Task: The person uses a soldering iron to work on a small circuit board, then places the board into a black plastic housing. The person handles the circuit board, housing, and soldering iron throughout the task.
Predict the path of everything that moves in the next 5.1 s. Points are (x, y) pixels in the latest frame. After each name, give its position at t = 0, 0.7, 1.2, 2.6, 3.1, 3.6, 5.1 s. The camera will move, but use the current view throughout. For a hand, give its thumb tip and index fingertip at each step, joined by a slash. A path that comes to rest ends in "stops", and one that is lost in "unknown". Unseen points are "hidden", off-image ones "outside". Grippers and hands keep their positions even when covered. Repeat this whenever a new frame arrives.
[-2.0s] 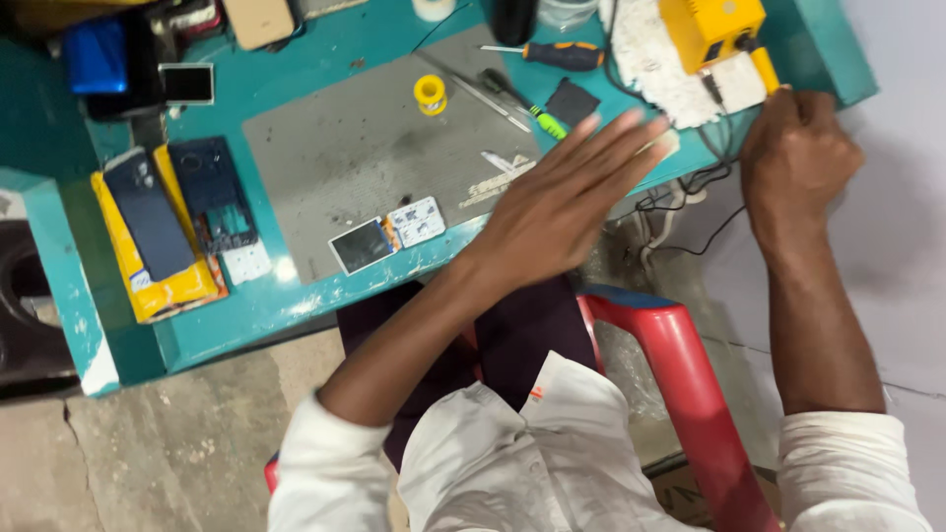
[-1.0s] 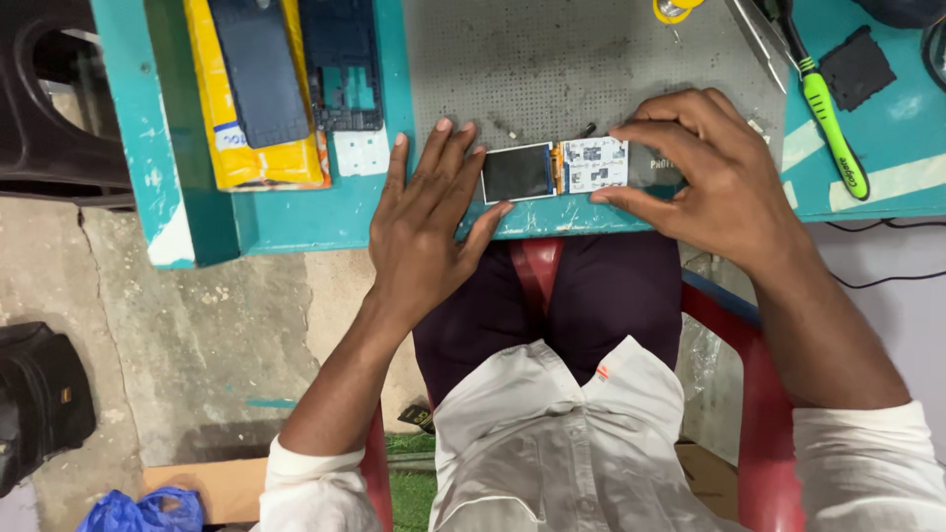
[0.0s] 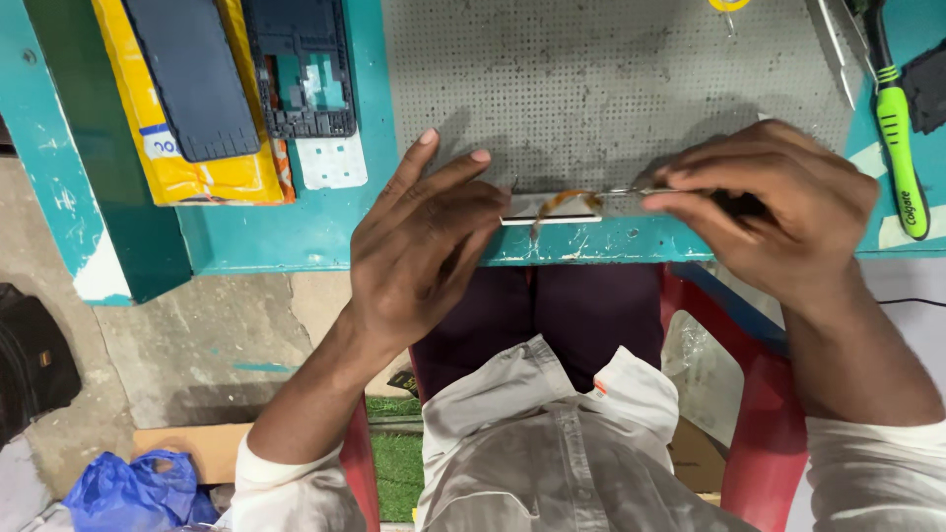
small circuit board with attached screen: (594, 201) (575, 186) (577, 185) (552, 194) (559, 191) (582, 169) (595, 165)
black plastic phone housing: (300, 62) (300, 62) (300, 62) (300, 62) (300, 62) (300, 62) (319, 31)
dark blue phone back cover: (194, 71) (194, 71) (194, 71) (194, 71) (194, 71) (173, 66) (138, 95)
yellow plastic packet: (194, 109) (194, 109) (194, 109) (194, 109) (194, 109) (172, 99) (163, 127)
left hand: (503, 218)/(490, 213) (475, 198)/(499, 188) (531, 228)/(523, 178) (507, 237)/(486, 191) (264, 101)/(150, 60) (229, 97)/(150, 56) (355, 124)/(306, 94)
right hand: (651, 200)/(682, 176) (658, 199)/(653, 194) (619, 225)/(638, 186) (603, 227)/(609, 193) (591, 213)/(607, 170) (613, 186)/(632, 165) (610, 199)/(643, 158)

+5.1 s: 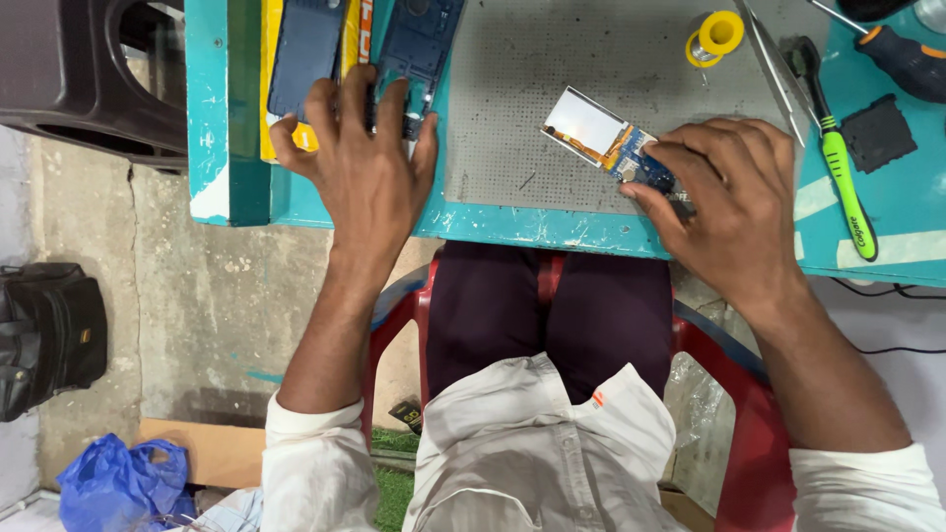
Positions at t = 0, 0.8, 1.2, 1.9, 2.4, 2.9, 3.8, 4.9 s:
small circuit board with attached screen: (616, 149) (626, 136) (619, 147) (621, 141) (623, 137) (643, 141) (746, 97) (734, 103)
black plastic phone housing: (415, 47) (526, 91) (583, 90) (511, 72) (460, 65) (492, 75) (478, 133) (593, 127)
left hand: (426, 121)/(395, 91) (483, 145)/(465, 89) (547, 137)/(543, 130) (444, 116)/(473, 116) (386, 87)/(441, 100) (432, 148)/(457, 102) (537, 213)/(497, 110) (562, 181)/(521, 72)
right hand: (625, 190)/(652, 152) (634, 189)/(644, 174) (647, 182)/(651, 183) (809, 136)/(788, 109) (669, 171)/(696, 121) (672, 174)/(707, 144) (787, 117)/(818, 110) (739, 146)/(777, 131)

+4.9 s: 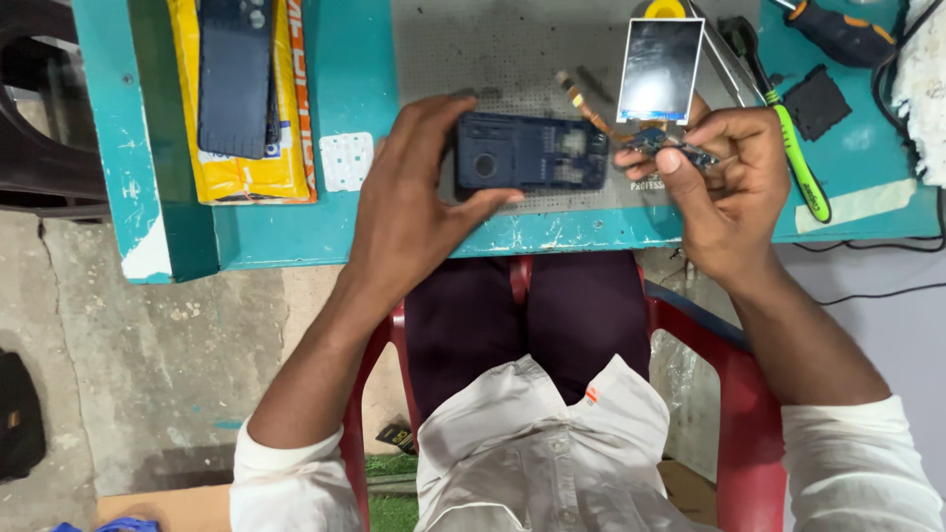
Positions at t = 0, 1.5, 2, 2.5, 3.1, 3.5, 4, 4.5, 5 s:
small circuit board with attached screen: (656, 118) (589, 157) (588, 141) (558, 162) (555, 157) (556, 152) (572, 146) stops
black plastic phone housing: (531, 152) (562, 171) (562, 171) (562, 171) (540, 147) (537, 144) (517, 145) stops
left hand: (510, 202)/(456, 102) (520, 149)/(519, 134) (525, 153)/(524, 128) (501, 183)/(507, 159) (507, 191)/(499, 158) (518, 189)/(507, 145) (493, 156)/(486, 105) (523, 190)/(522, 141) (527, 202)/(525, 142)
right hand: (668, 154)/(699, 138) (643, 168)/(657, 138) (629, 166)/(645, 146) (584, 203)/(594, 170) (581, 191)/(591, 123) (554, 208)/(571, 113) (553, 180)/(574, 83) (566, 172)/(590, 87) (562, 175)/(588, 90)

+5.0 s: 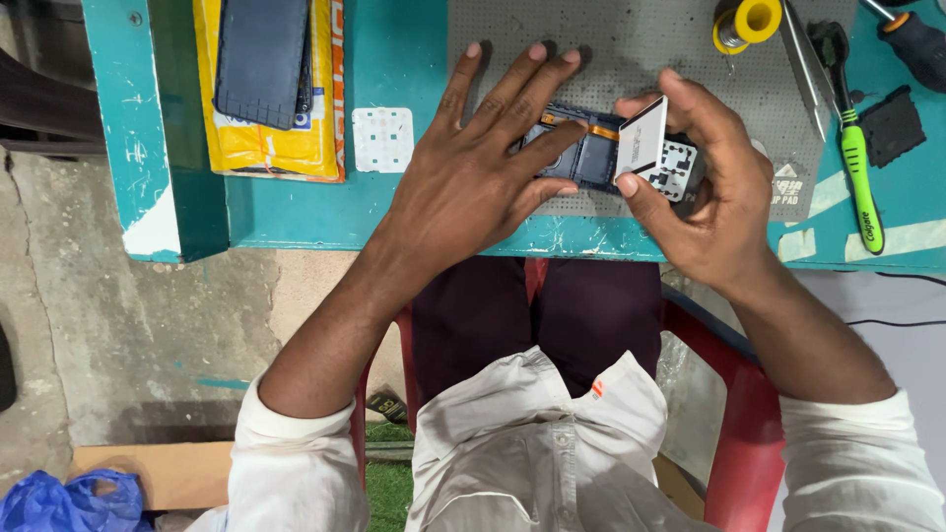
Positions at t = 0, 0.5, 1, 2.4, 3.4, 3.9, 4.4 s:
small circuit board with attached screen: (653, 154) (654, 155) (651, 153) (648, 154) (646, 160) (635, 161) (606, 164)
left hand: (572, 198)/(579, 132) (567, 200)/(569, 130) (575, 204)/(552, 135) (544, 202)/(508, 168) (561, 206)/(535, 148) (553, 206)/(533, 132) (552, 227)/(543, 95)
right hand: (619, 176)/(671, 84) (621, 180)/(670, 91) (617, 180)/(667, 92) (615, 179)/(660, 93) (609, 186)/(665, 99) (594, 189)/(651, 122) (588, 202)/(601, 158)

